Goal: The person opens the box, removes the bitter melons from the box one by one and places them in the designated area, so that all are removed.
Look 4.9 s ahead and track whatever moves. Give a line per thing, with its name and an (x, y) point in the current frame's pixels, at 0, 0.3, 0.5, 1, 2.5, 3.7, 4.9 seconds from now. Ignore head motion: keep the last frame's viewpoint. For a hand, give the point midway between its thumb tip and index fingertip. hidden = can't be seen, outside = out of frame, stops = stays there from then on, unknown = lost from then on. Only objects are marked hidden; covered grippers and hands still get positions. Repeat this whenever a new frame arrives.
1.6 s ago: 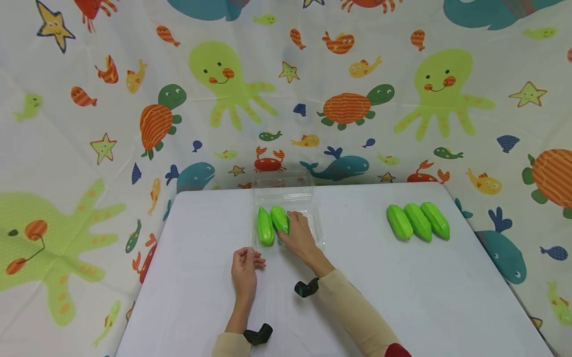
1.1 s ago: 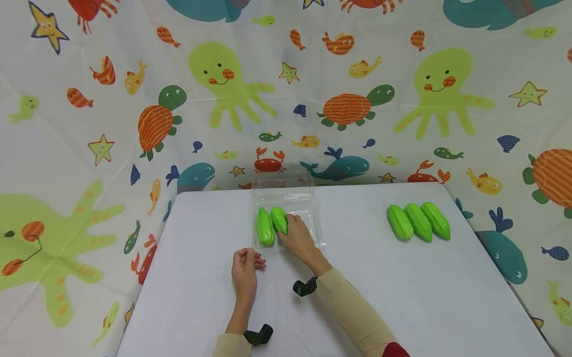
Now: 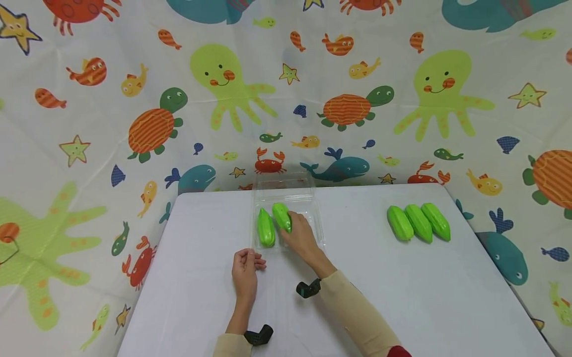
green toy bitter melon: (282, 217) (285, 215) (287, 214) (293, 212) (317, 206) (335, 208) (356, 212)
right hand: (280, 221) (283, 218) (284, 218) (290, 216) (315, 210) (333, 213) (354, 218)

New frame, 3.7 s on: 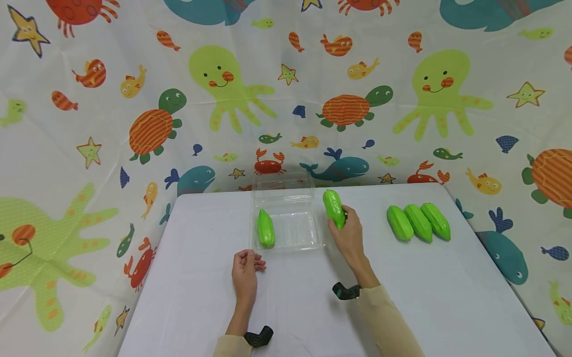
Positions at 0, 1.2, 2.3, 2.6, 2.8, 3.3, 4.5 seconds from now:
green toy bitter melon: (334, 208) (355, 212) (372, 221) (375, 222) stops
right hand: (332, 213) (354, 218) (372, 226) (374, 227) (377, 227) stops

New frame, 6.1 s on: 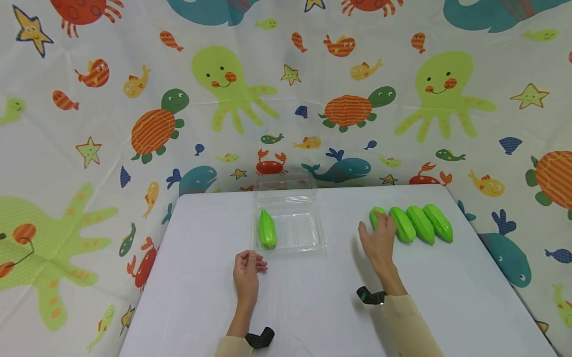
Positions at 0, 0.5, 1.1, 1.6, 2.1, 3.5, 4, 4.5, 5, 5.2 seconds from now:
right hand: (364, 219) (356, 218) (346, 218) (341, 219) (334, 221) (313, 224) (301, 225) (290, 228) (281, 229) (278, 229)

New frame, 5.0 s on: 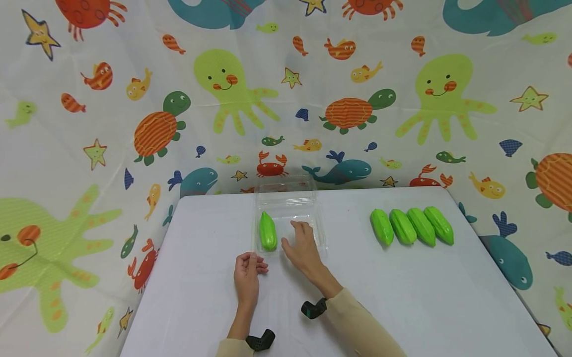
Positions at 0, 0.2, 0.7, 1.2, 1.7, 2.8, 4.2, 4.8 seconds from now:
right hand: (282, 231) (279, 231) (276, 231) (273, 232) (273, 232) (262, 233) (264, 231) (268, 231)

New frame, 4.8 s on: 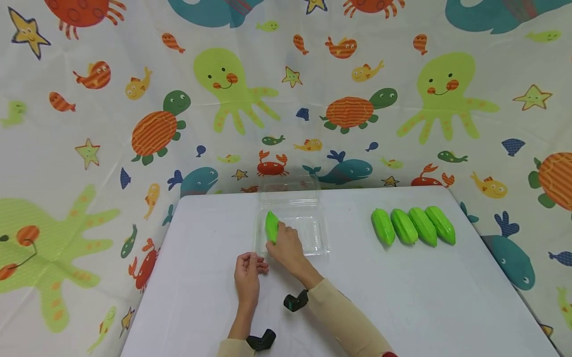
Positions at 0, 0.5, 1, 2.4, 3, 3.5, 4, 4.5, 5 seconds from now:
green toy bitter melon: (272, 227) (276, 226) (281, 223) (297, 215) (306, 214) (314, 214) (320, 214) (324, 215) (330, 215)
right hand: (270, 234) (275, 233) (279, 229) (294, 223) (304, 222) (312, 223) (318, 223) (321, 224) (327, 224)

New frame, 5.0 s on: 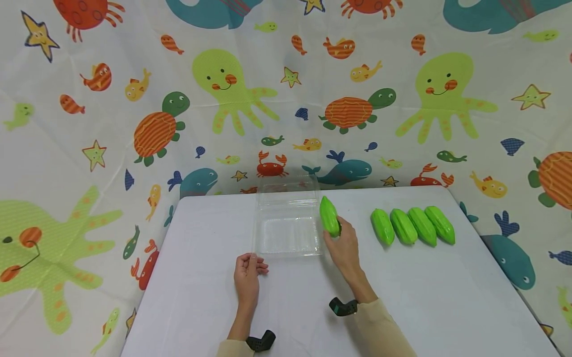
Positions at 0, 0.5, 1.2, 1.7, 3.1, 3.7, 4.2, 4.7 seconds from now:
green toy bitter melon: (330, 216) (335, 217) (343, 220) (350, 221) (356, 226) stops
right hand: (327, 225) (332, 226) (340, 228) (349, 230) (356, 234) (357, 234) stops

